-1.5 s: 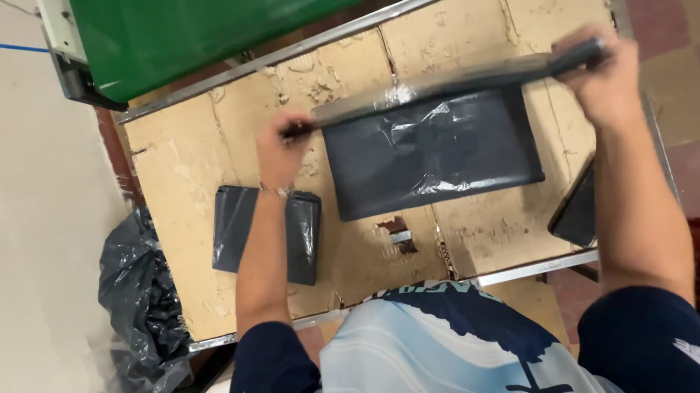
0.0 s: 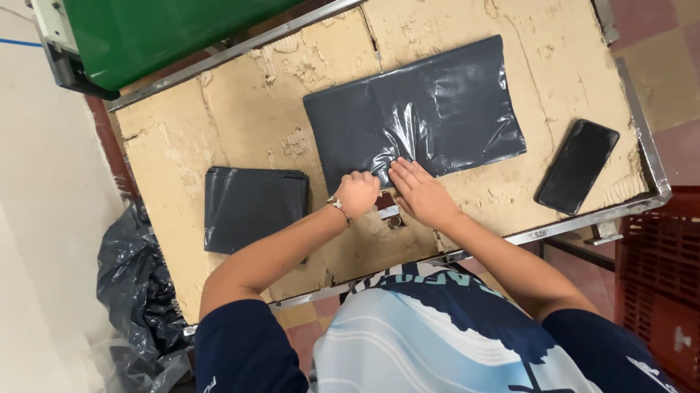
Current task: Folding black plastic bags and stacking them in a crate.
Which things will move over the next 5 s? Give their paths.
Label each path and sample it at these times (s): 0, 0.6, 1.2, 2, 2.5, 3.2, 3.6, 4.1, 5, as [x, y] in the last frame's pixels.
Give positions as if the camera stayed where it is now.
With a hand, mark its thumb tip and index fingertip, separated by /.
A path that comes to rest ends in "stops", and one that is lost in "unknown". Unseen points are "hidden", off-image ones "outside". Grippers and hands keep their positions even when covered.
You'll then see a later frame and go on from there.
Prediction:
black plastic bag: [416, 118] [449, 146] [475, 131] [408, 172] [254, 213] [263, 228] [465, 259] outside hidden
left hand: [372, 182]/[369, 186] [411, 135]/[415, 162] [408, 121]/[404, 122] [360, 201]/[344, 191] [213, 204]/[196, 207] [245, 192]/[235, 185] [417, 323]/[412, 292] [515, 254]/[521, 238] [428, 248]/[426, 234]
right hand: [395, 200]/[389, 172] [438, 215]/[440, 216] [498, 178]/[486, 169] [418, 190]/[429, 173] [284, 240]/[291, 218] [275, 263]/[284, 209] [518, 291]/[522, 264] outside outside

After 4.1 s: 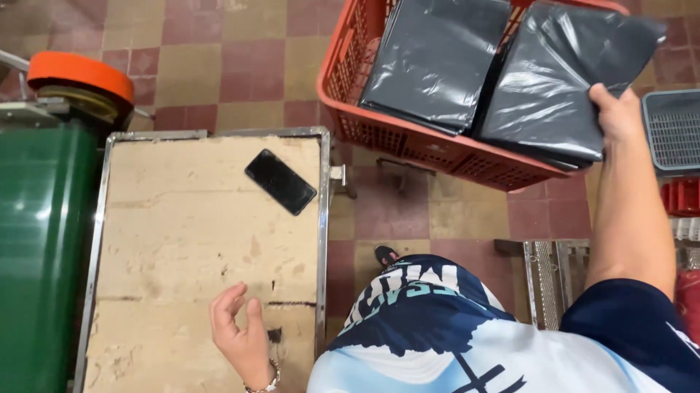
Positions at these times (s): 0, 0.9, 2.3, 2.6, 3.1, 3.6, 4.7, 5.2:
black plastic bag: hidden hidden outside outside outside [154, 256] stops
left hand: [250, 298]/[242, 288] [243, 353]/[235, 348] outside outside outside outside outside outside
right hand: [591, 85]/[595, 76] [430, 95]/[430, 85] [105, 318]/[107, 310] [75, 299]/[83, 297] [128, 278]/[137, 277] [214, 383]/[211, 375] outside [91, 379]/[90, 371]

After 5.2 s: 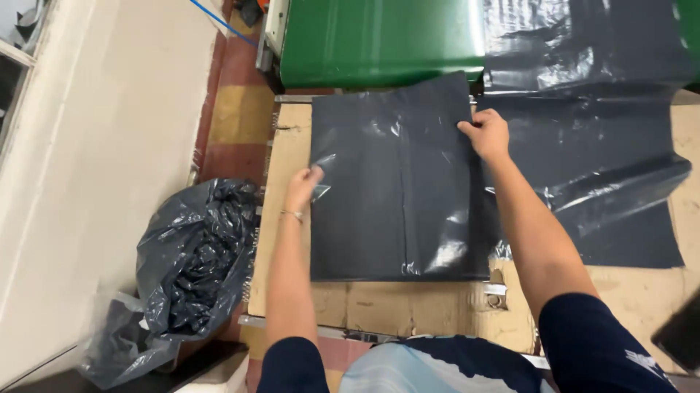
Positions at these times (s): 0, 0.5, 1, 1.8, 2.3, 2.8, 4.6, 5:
black plastic bag: [396, 183] [398, 158] [395, 199] [402, 250] [424, 266] [427, 250] [366, 231] [366, 231]
black plastic bag: [591, 136] [591, 136] [591, 136] [591, 136] [591, 136] [576, 177] [587, 308] [530, 201]
left hand: [307, 161]/[307, 167] [379, 180]/[371, 165] [341, 209]/[359, 184] [347, 285]/[344, 282] [368, 214]/[379, 235] [368, 232]/[355, 229] outside [433, 153]/[465, 155]
right hand: [463, 124]/[470, 123] [452, 106]/[469, 102] [471, 209]/[468, 200] [389, 308]/[378, 270] [446, 291]/[440, 299] [585, 249]/[587, 243] outside [681, 159]/[694, 161]

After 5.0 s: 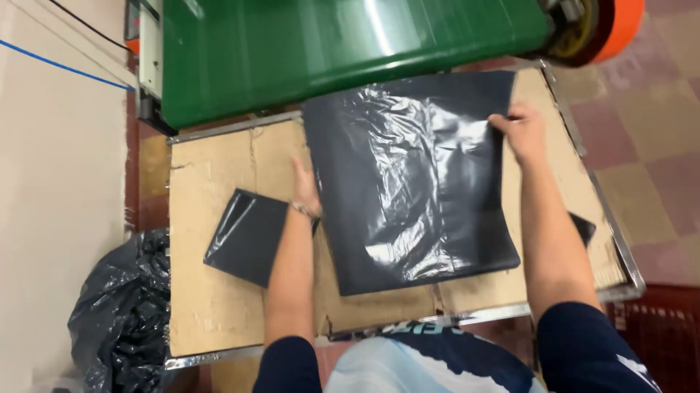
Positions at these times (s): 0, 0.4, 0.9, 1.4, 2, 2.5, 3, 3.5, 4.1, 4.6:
black plastic bag: [413, 180] [411, 194] [413, 194] [421, 207] [423, 232] [425, 223] [448, 254] [474, 246] [429, 239] [319, 211]
left hand: [297, 158]/[331, 154] [337, 184]/[330, 186] [405, 198]/[399, 181] [363, 182]/[379, 183] [346, 218]/[337, 209] [366, 299]/[364, 283] [431, 230]/[425, 245] [435, 220]/[418, 212] [300, 276]/[293, 271] [217, 235]/[208, 240]
right hand: [491, 118]/[500, 117] [465, 118]/[471, 116] [452, 122]/[480, 110] [473, 132]/[474, 128] [521, 264]/[495, 245] [418, 299]/[410, 256] [450, 316]/[437, 296] [497, 272]/[484, 276] [409, 253]/[421, 251] [297, 252]/[301, 248]

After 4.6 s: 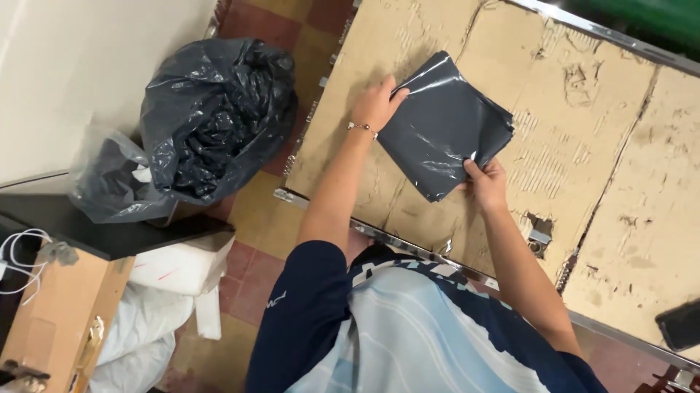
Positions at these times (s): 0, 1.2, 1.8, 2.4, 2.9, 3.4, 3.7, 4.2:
black plastic bag: [443, 126] [593, 282] outside outside hidden hidden hidden hidden
left hand: [408, 92]/[390, 91] [621, 284]/[622, 285] outside outside outside [530, 284]/[532, 278] [456, 238]/[451, 233] [441, 146]/[437, 145]
right hand: [466, 160]/[471, 159] [602, 296]/[617, 266] outside outside outside [585, 233]/[602, 223] [567, 213]/[606, 202] [559, 209]/[599, 202]

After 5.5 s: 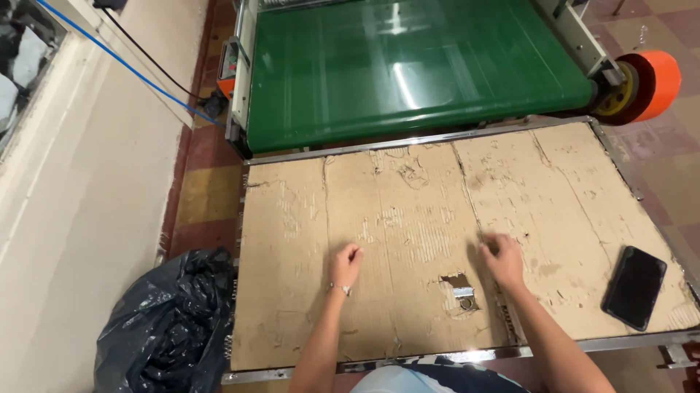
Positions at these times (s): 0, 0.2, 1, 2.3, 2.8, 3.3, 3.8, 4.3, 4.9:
black plastic bag: hidden hidden [330, 64] [332, 238] [348, 217] [347, 226] [346, 221] [344, 223] [353, 259]
left hand: [361, 250]/[360, 251] [366, 220]/[366, 220] [326, 145]/[336, 148] [280, 230]/[268, 209] [288, 308]/[281, 317] [286, 293]/[280, 301] [344, 249]/[323, 230] [354, 240]/[345, 224] [270, 237]/[274, 241]
right hand: [477, 246]/[483, 237] [481, 212]/[479, 206] [469, 126]/[456, 132] [425, 262]/[425, 252] [419, 255]/[422, 249] [416, 244]/[419, 241] [390, 186]/[405, 174] [370, 153]/[393, 148] [414, 261]/[414, 261]

